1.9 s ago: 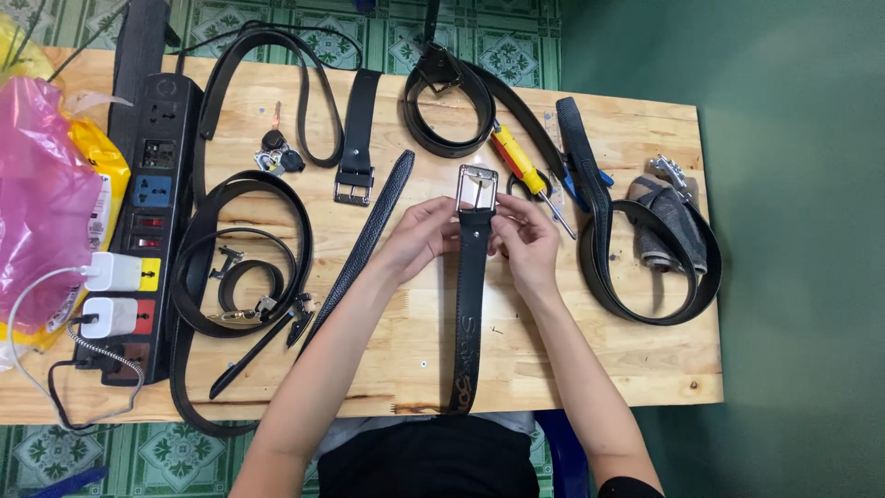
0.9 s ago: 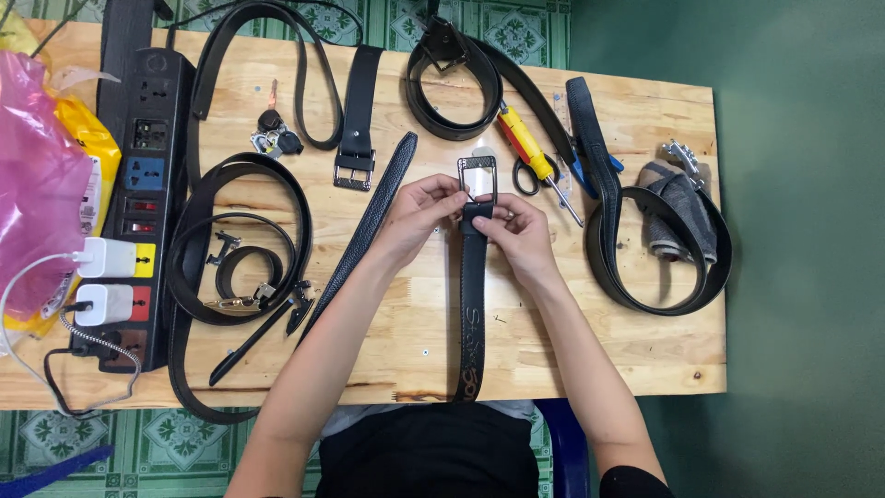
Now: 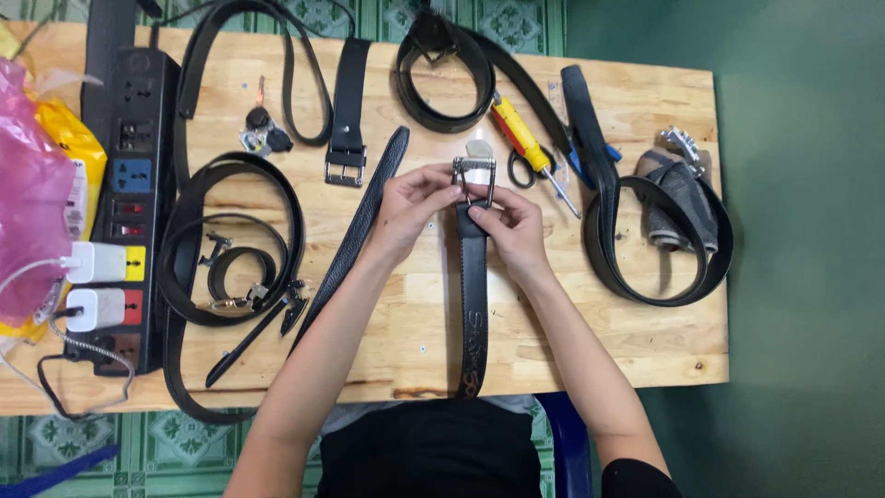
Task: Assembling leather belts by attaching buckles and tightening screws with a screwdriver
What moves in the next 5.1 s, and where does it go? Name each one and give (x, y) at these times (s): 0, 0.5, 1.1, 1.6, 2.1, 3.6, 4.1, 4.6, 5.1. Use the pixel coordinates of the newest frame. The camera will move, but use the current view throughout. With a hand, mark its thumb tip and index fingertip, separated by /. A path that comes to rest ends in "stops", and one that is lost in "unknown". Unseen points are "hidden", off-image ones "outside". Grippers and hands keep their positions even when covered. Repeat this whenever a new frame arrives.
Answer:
left hand: (465, 190)/(460, 182) (462, 194)/(458, 164) (454, 182)/(456, 179) (464, 196)/(456, 161) (467, 200)/(460, 169) (453, 187)/(450, 156) stops
right hand: (467, 209)/(472, 185) (471, 209)/(473, 190) (463, 214)/(464, 195) (470, 210)/(472, 191) (467, 205)/(475, 192) (464, 242)/(467, 184) stops

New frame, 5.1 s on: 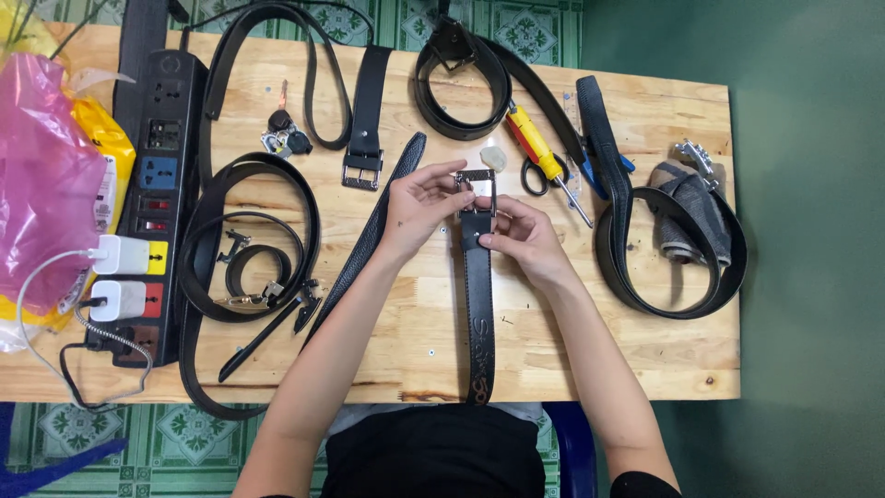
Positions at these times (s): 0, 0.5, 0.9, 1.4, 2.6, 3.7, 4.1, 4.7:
black lettered belt with silver pin buckle: (477, 285) (475, 284) (474, 285) (471, 284) (472, 284) (474, 290) (474, 294) (464, 302)
left hand: (472, 198)/(462, 162) (469, 188)/(450, 162) (465, 188)/(448, 165) (459, 185)/(443, 165) (463, 189)/(446, 167) (450, 194)/(453, 169) (440, 181)/(440, 168) (420, 189)/(409, 175)
right hand: (476, 242)/(476, 199) (479, 241)/(486, 194) (475, 268)/(477, 203) (475, 256)/(483, 203) (471, 226)/(478, 212) (472, 229)/(492, 200) (468, 283)/(495, 279) (452, 380)/(474, 367)

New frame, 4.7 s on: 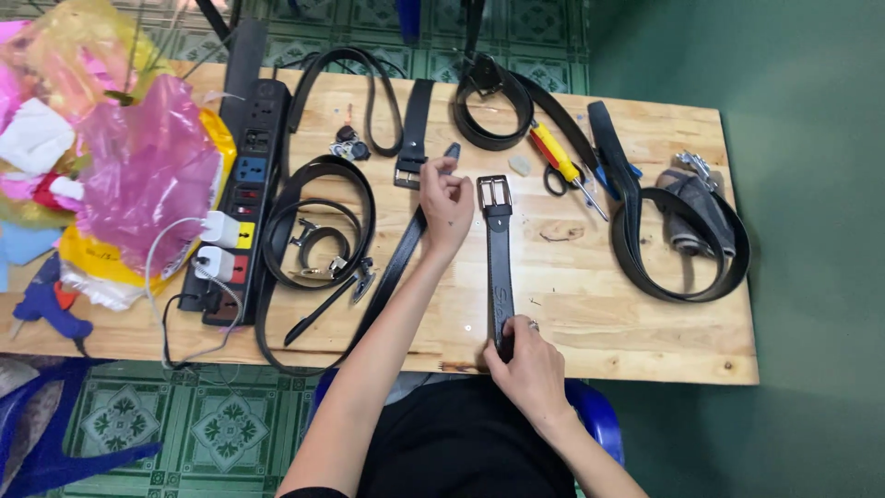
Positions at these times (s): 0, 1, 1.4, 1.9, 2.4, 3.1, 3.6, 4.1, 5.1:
black lettered belt with silver pin buckle: (499, 277) (498, 247) (492, 243) (500, 236) stops
long black textured belt: (400, 257) (396, 270) (440, 275) (464, 308) (463, 297) (466, 291) (463, 285) (468, 280) (484, 228)
black belt with gold plate buckle: (319, 225) (319, 225) (319, 225) (319, 225) (327, 227) (331, 221) (305, 211) (229, 174) (509, 174)
left hand: (463, 179)/(455, 166) (385, 317)/(379, 301) (424, 333)/(422, 308) (456, 333)/(453, 326) (380, 278)/(351, 239) (380, 289)/(368, 239) (336, 253)/(330, 222) (257, 247)/(181, 224) (456, 129)/(491, 136)
right hand: (490, 345)/(509, 334) (497, 317)/(515, 294) (492, 314)/(493, 310) (470, 300)/(467, 292) (464, 296)/(461, 288) (466, 294)/(463, 288) (464, 293)/(461, 287) (467, 290)/(462, 284) (573, 203)/(560, 177)

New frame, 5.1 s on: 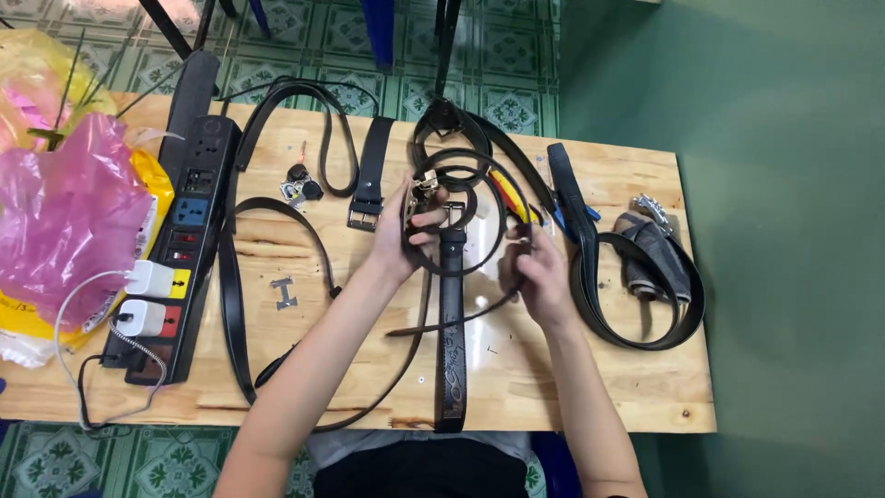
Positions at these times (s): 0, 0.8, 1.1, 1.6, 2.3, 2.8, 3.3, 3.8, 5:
black lettered belt with silver pin buckle: (452, 307) (452, 307) (452, 307) (452, 307) (336, 334) (351, 299) (349, 334) (348, 355) (348, 355)
black belt with gold plate buckle: (463, 221) (476, 251) (483, 262) (528, 281) (560, 256) (553, 253) (531, 261) (492, 253) (352, 270)
left hand: (406, 178)/(442, 187) (430, 238)/(439, 212) (443, 248)/(449, 225) (473, 284)/(471, 278) (375, 363)/(360, 302) (372, 331)/(374, 260) (372, 324)/(347, 266) (438, 256)/(408, 199) (280, 303)/(259, 233)
right hand: (523, 258)/(512, 230) (540, 256)/(508, 240) (492, 256)/(513, 234) (510, 260)/(505, 234) (502, 251)/(498, 237) (496, 248)/(490, 242) (499, 250)/(490, 251) (503, 250)/(509, 255) (531, 260)/(514, 253)

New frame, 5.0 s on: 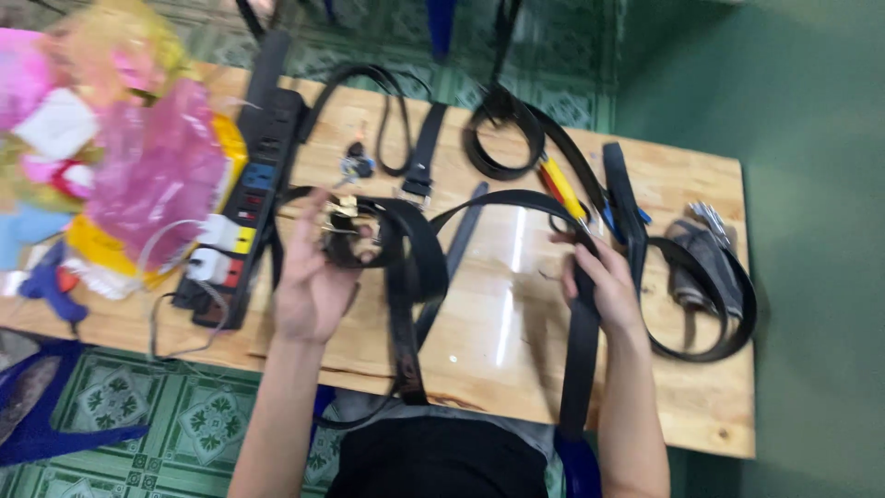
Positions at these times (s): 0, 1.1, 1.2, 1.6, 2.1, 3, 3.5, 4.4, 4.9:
black belt with gold plate buckle: (408, 235) (339, 260) (363, 251) (408, 268) (501, 337) (484, 399) (474, 415) (464, 416) (464, 378)
left hand: (341, 257)/(327, 192) (228, 195)/(257, 178) (236, 202)/(255, 177) (343, 240)/(375, 216) (508, 345)/(483, 302) (479, 417)/(482, 373) (462, 466)/(464, 367) (458, 442)/(454, 392) (435, 372)/(445, 338)

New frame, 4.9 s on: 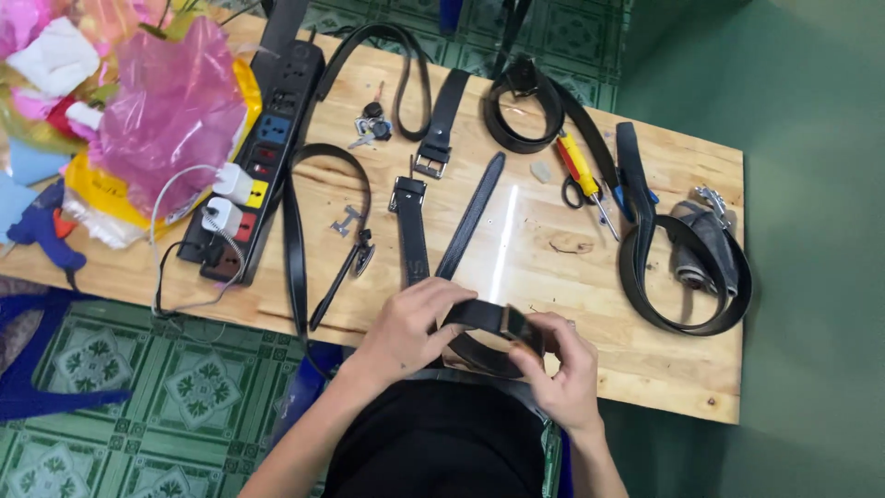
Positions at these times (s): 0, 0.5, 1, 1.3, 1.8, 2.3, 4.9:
black belt with gold plate buckle: (491, 335) (479, 333) (490, 357) (459, 345) (471, 364) (413, 304) (527, 416)
left hand: (462, 328)/(474, 295) (409, 291)/(441, 270) (463, 330)/(480, 315) (352, 312)/(372, 285) (441, 335)/(463, 319) (148, 260)/(168, 242) (111, 391)/(67, 403)
right hand: (507, 349)/(521, 323) (504, 364)/(523, 336) (493, 379)/(508, 345) (518, 387)/(533, 349) (528, 410)/(536, 362) (642, 407)/(639, 378) (618, 284)/(646, 261)

